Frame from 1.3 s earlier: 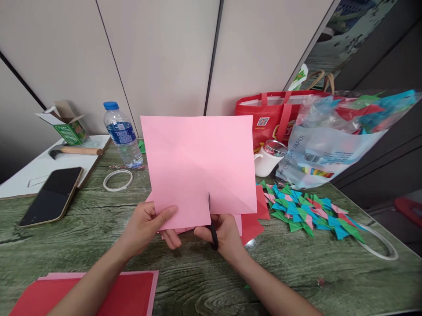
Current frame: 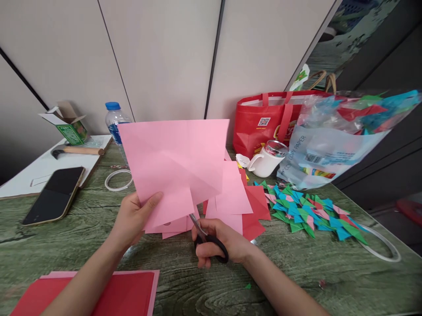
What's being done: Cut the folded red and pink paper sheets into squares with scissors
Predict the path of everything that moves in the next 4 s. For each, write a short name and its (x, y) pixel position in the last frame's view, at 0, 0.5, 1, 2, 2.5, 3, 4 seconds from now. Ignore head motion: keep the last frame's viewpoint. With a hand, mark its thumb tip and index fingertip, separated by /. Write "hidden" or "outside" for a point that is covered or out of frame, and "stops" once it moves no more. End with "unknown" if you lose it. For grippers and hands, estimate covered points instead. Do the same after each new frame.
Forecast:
black-handled scissors: (206, 238) (208, 230) (211, 229) (212, 229) (212, 229) (215, 226) (215, 224)
pink paper sheet: (178, 170) (187, 177) (197, 184) (197, 185) (196, 185) (201, 188) (200, 188)
left hand: (164, 195)/(164, 195) (169, 199)/(169, 197) (176, 206)/(176, 207) (176, 207)/(175, 209) (176, 207)/(176, 210) (181, 212)/(179, 215) (182, 213)/(182, 216)
right hand: (195, 249)/(195, 239) (196, 258)/(193, 199) (191, 246)/(190, 210) (189, 243)/(194, 220) (192, 235)/(197, 224) (195, 229)/(200, 215) (196, 225)/(201, 218)

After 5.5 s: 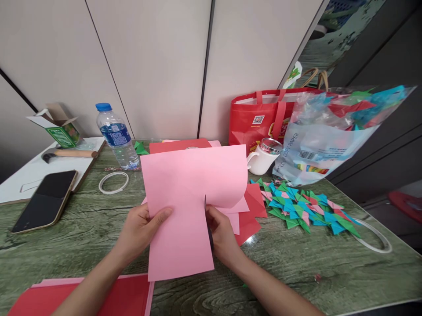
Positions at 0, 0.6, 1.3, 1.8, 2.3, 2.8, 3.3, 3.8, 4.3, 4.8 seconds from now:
pink paper sheet: (191, 200) (190, 200) (189, 202) (191, 206) (191, 207) (191, 209) (192, 209) (192, 209) (186, 224) (187, 225)
right hand: (190, 232)/(194, 218) (192, 231)/(194, 221) (192, 229)/(198, 226) (191, 229)/(198, 208) (192, 227)/(194, 218) (193, 227)/(197, 220) (194, 226)/(200, 222) (195, 223)/(200, 225) (190, 232)/(191, 220) (191, 231)/(192, 215)

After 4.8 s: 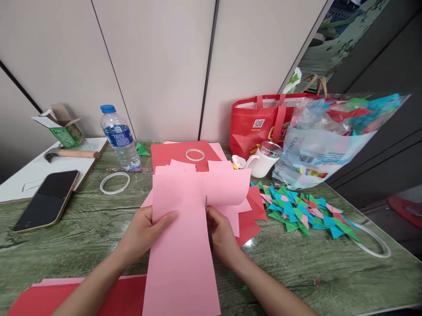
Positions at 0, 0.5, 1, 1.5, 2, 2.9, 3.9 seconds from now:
black-handled scissors: (209, 228) (209, 228) (209, 229) (211, 226) (212, 226) (214, 228) (216, 223)
left hand: (177, 214)/(175, 225) (178, 214)/(175, 224) (178, 214)/(176, 225) (181, 219)/(179, 227) (181, 220)/(180, 228) (182, 221)/(183, 230) (185, 226)/(184, 234)
right hand: (192, 232)/(193, 216) (193, 233)/(195, 223) (195, 230)/(202, 229) (196, 226)/(198, 216) (197, 226)/(200, 217) (198, 224)/(203, 223) (201, 223)/(203, 216)

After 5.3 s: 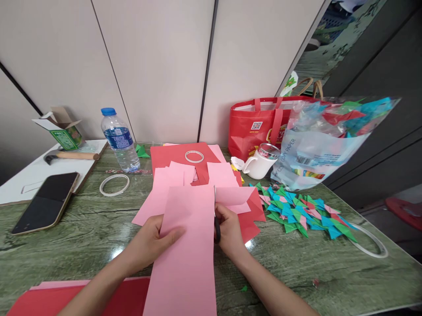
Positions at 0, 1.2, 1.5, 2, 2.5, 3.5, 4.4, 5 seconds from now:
black-handled scissors: (216, 223) (239, 198) (236, 202) (201, 224) (206, 222) (236, 200) stops
pink paper sheet: (193, 235) (218, 179) (219, 196) (231, 210) stops
pink paper sheet with creases: (167, 178) (167, 178) (167, 178) (170, 206) (169, 206) (193, 200) (184, 179) (186, 183)
left hand: (187, 229)/(184, 239) (179, 228)/(168, 194) (170, 215)/(154, 190) (163, 204)/(155, 186) (168, 203)/(164, 198) (168, 202)/(172, 199) (165, 206)/(165, 199) (163, 202)/(165, 205)
right hand: (205, 223)/(207, 219) (230, 194)/(232, 189) (244, 203)/(241, 196) (186, 232)/(188, 219) (191, 223)/(193, 214) (221, 197)/(228, 196) (219, 199)/(224, 192) (222, 196)/(226, 189)

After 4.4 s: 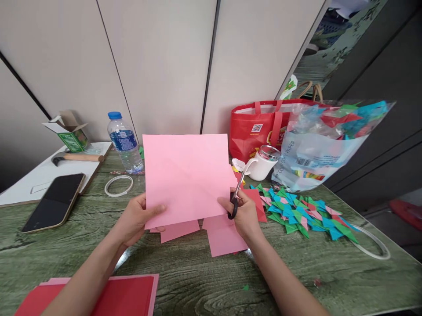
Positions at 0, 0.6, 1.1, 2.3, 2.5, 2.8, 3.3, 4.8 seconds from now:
black-handled scissors: (235, 198) (237, 197) (201, 234) (204, 232) stops
pink paper sheet with creases: (188, 179) (190, 182) (162, 151) (183, 163) (183, 163) (184, 163) (184, 164) (192, 168)
left hand: (169, 206)/(169, 198) (167, 201)/(168, 205) (157, 192)/(156, 193) (165, 199)/(167, 205) (165, 200)/(166, 207) (165, 200)/(166, 207) (167, 200)/(168, 208) (170, 205)/(169, 216)
right hand: (221, 199)/(225, 193) (224, 196)/(228, 190) (190, 251)/(189, 235) (189, 246)/(190, 226) (189, 245)/(190, 226) (190, 246)/(190, 227) (188, 246)/(190, 227) (185, 240)/(195, 231)

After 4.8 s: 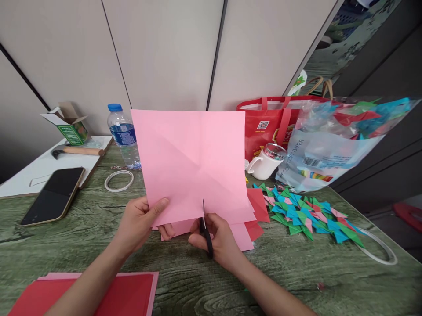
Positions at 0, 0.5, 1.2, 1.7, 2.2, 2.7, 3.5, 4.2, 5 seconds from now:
pink paper sheet with creases: (194, 165) (194, 164) (194, 164) (201, 171) (200, 171) (201, 172) (177, 174) (181, 181) (188, 188)
left hand: (171, 202)/(170, 215) (172, 202)/(171, 215) (171, 202)/(171, 216) (176, 207)/(175, 224) (176, 206)/(175, 223) (175, 207)/(176, 221) (158, 193)/(157, 190) (164, 196)/(164, 196) (172, 204)/(172, 207)
right hand: (186, 240)/(196, 230) (188, 236)/(196, 229) (189, 234)/(195, 226) (191, 232)/(195, 226) (191, 232)/(198, 231) (192, 230)/(200, 237) (190, 247)/(192, 230) (194, 246)/(191, 202) (194, 246)/(192, 224)

